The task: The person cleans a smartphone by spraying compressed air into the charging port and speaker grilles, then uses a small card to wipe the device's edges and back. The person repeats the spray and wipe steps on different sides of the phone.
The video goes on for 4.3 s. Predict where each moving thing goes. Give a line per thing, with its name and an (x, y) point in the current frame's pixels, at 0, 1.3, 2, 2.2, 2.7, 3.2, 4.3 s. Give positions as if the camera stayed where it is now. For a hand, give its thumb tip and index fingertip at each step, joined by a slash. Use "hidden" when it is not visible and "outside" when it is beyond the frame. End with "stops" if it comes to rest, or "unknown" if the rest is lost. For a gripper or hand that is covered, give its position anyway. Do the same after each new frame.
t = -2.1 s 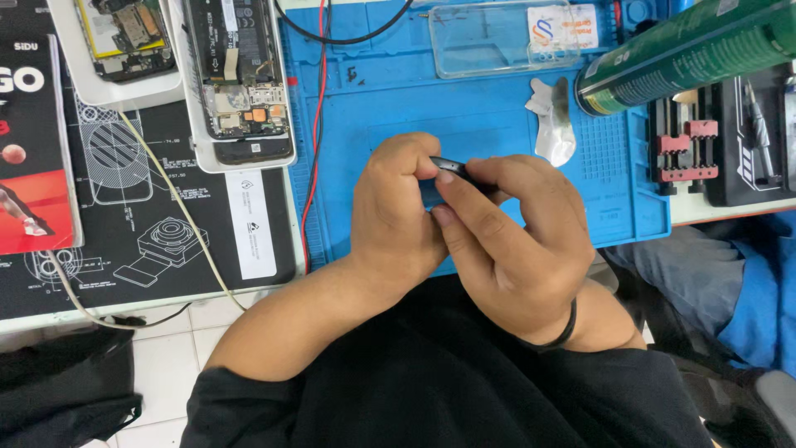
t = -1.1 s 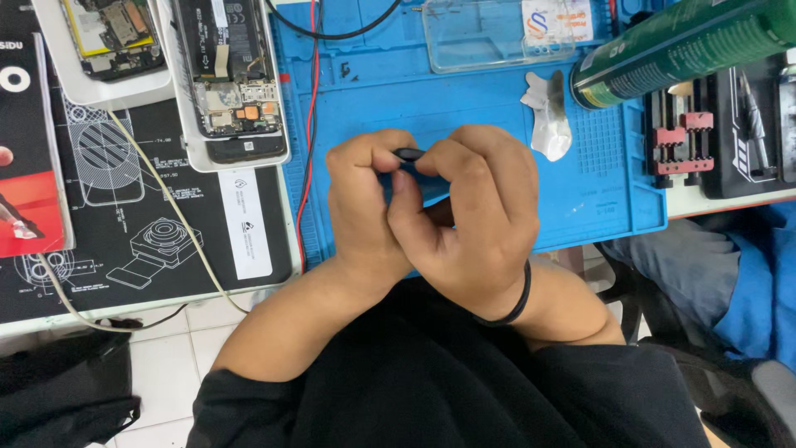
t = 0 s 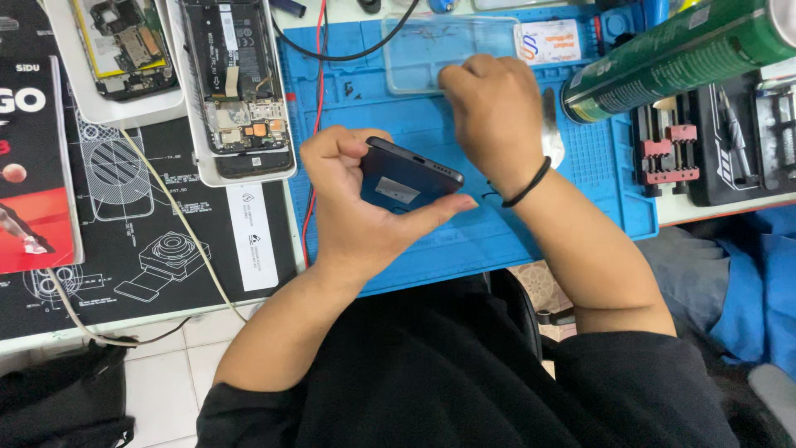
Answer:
dark blue smartphone: (408, 178) (423, 147) (426, 148) (425, 146) (427, 149) (427, 149) (407, 156)
white plastic card with orange print: (549, 41) (530, 134) (559, 97) (566, 89) (555, 98) (548, 88) (469, 25)
clear phone case: (450, 55) (433, 45) stops
left hand: (467, 206)/(361, 145) (443, 172)/(435, 106) (459, 155)/(453, 102) (459, 153)/(452, 102) (461, 157)/(457, 108) (461, 156)/(457, 113) (441, 125)/(431, 77)
right hand: (441, 77)/(439, 74) (540, 119)/(544, 87) (499, 114)/(510, 88) (504, 105)/(516, 95) (499, 112)/(505, 100) (483, 113)/(497, 106) (742, 69)/outside

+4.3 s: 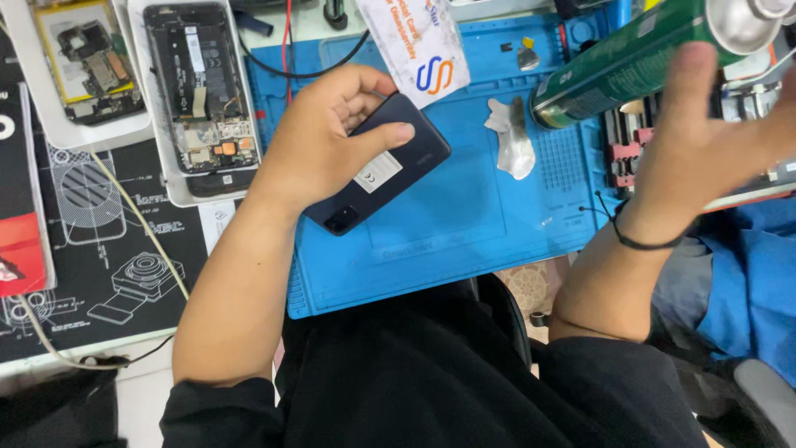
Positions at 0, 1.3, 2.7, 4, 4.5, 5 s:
dark blue smartphone: (377, 168) (363, 175) (371, 199) (390, 175) (407, 134) (393, 140)
white plastic card with orange print: (413, 44) (422, 66) (438, 101) (467, 118) (419, 21) (402, 45)
green spray can with red straw: (653, 60) (545, 160) (667, 24) stops
left hand: (407, 137)/(394, 94) (397, 144)/(400, 110) (409, 168)/(411, 135) (424, 172)/(420, 142) (454, 174)/(394, 81) (440, 162)/(379, 97)
right hand: (679, 72)/outside (509, 158)/(514, 63) (666, 84)/(734, 50) (449, 148)/(449, 130) (430, 79)/(451, 65) (420, 92)/(470, 79)

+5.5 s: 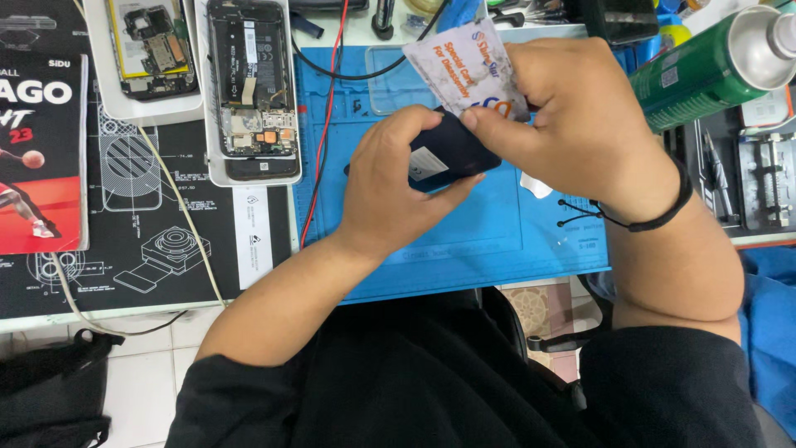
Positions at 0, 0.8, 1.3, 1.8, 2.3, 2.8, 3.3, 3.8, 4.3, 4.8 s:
dark blue smartphone: (435, 154) (433, 156) (435, 157) (438, 162) (441, 161) (440, 159) (434, 153) (441, 161) (453, 157) (439, 167)
white plastic card with orange print: (465, 72) (463, 76) (453, 69) (463, 94) (469, 109) (489, 114) (513, 108) (489, 120) (506, 88) (489, 104)
left hand: (476, 179)/(432, 116) (477, 179)/(428, 111) (476, 180)/(424, 113) (478, 180)/(423, 123) (479, 179)/(427, 125) (475, 179)/(426, 118) (477, 175)/(420, 115) (480, 179)/(429, 119) (470, 194)/(463, 86) (446, 199)/(456, 99)
right hand: (473, 116)/(487, 96) (464, 118)/(491, 104) (462, 120)/(492, 108) (469, 134)/(486, 119) (475, 144)/(502, 128) (477, 148)/(483, 119) (483, 151)/(491, 121) (480, 157)/(473, 119) (504, 134)/(512, 122) (500, 147)/(504, 134)

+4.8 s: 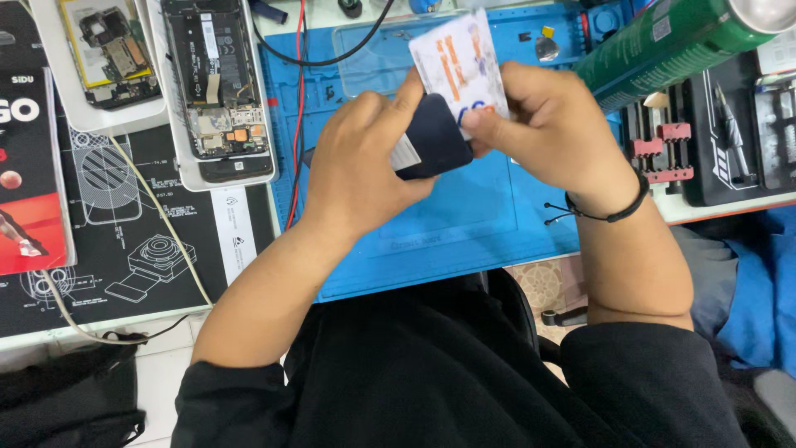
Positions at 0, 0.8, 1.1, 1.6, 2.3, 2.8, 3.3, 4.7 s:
dark blue smartphone: (414, 143) (379, 127) (379, 134) (382, 135) (388, 133) (401, 152) (411, 158) (409, 146)
white plastic card with orange print: (460, 68) (415, 50) (412, 58) (416, 59) (423, 56) (447, 84) (471, 94) (488, 110)
green spray can with red straw: (684, 47) (601, 143) (557, 127) (554, 132) (635, 93) (670, 50) (672, 43) (672, 43)
left hand: (427, 176)/(423, 67) (398, 174)/(380, 48) (397, 184)/(377, 58) (399, 186)/(380, 61) (402, 185)/(387, 61) (415, 202)/(408, 77) (422, 191)/(437, 84) (428, 175)/(413, 68)
right hand: (476, 116)/(479, 101) (581, 147)/(631, 53) (526, 146)/(532, 51) (524, 149)/(529, 62) (606, 112)/(689, 11) (667, 53)/outside (471, 134)/(470, 104) (474, 138)/(477, 125)

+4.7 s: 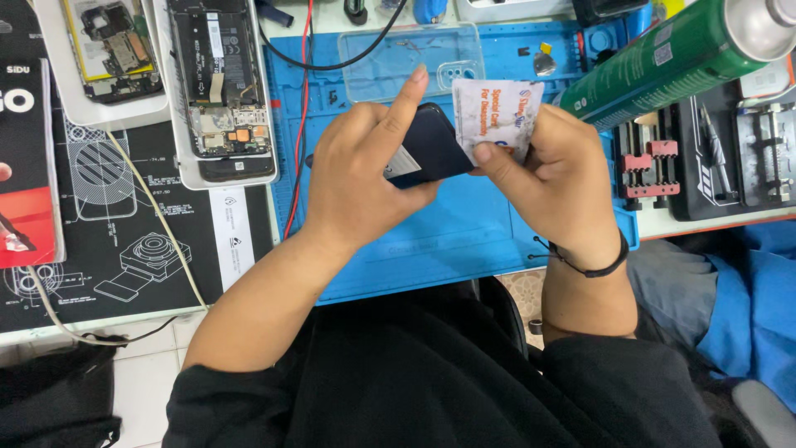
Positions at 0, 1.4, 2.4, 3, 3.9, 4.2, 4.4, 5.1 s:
dark blue smartphone: (414, 152) (423, 146) (438, 153) (443, 153) (452, 154) (444, 157) (439, 148) (449, 151)
white plastic card with orange print: (495, 119) (469, 79) (512, 109) (531, 119) (514, 150) (516, 149) (526, 154) (512, 156)
left hand: (430, 181)/(424, 75) (467, 162)/(418, 120) (464, 175)/(448, 128) (451, 174)/(463, 126) (443, 153)/(456, 136) (457, 173)/(453, 140) (506, 156)/(454, 147) (514, 150)/(457, 140)
right hand: (480, 146)/(483, 134) (472, 117)/(505, 109) (488, 128)/(503, 116) (487, 137)/(494, 133) (482, 151)/(492, 145) (481, 157)/(488, 150) (481, 159)/(494, 151) (473, 168)/(495, 152)

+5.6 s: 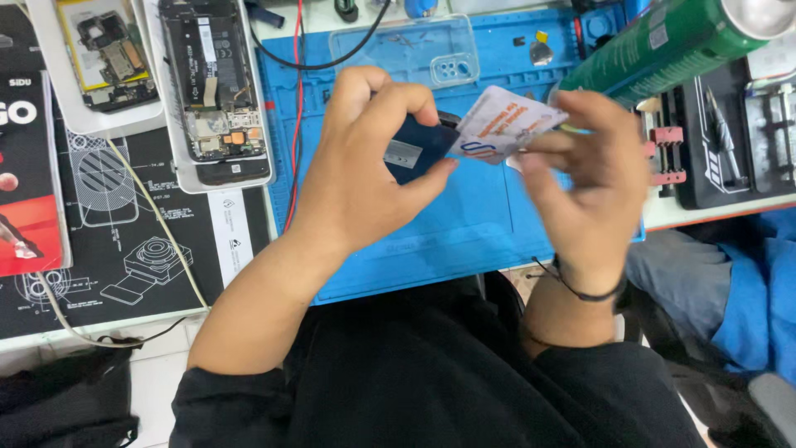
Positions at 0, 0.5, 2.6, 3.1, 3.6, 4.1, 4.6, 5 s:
dark blue smartphone: (414, 147) (414, 143) (473, 175) (427, 135) (425, 146) (396, 134) (376, 132) (375, 133)
white plastic card with orange print: (504, 124) (509, 121) (566, 162) (523, 117) (521, 128) (498, 94) (461, 51) (454, 48)
green spray can with red straw: (674, 52) (679, 53) (647, 54) (647, 54) (647, 54) (687, 50) (670, 225) (566, 218)
left hand: (448, 163)/(426, 118) (447, 167)/(426, 115) (507, 189)/(488, 147) (466, 151)/(436, 109) (462, 163)/(434, 123) (439, 146)/(405, 101) (381, 113)/(364, 73) (367, 104)/(364, 74)
right hand: (541, 169)/(589, 114) (678, 46)/(792, 0) unknown

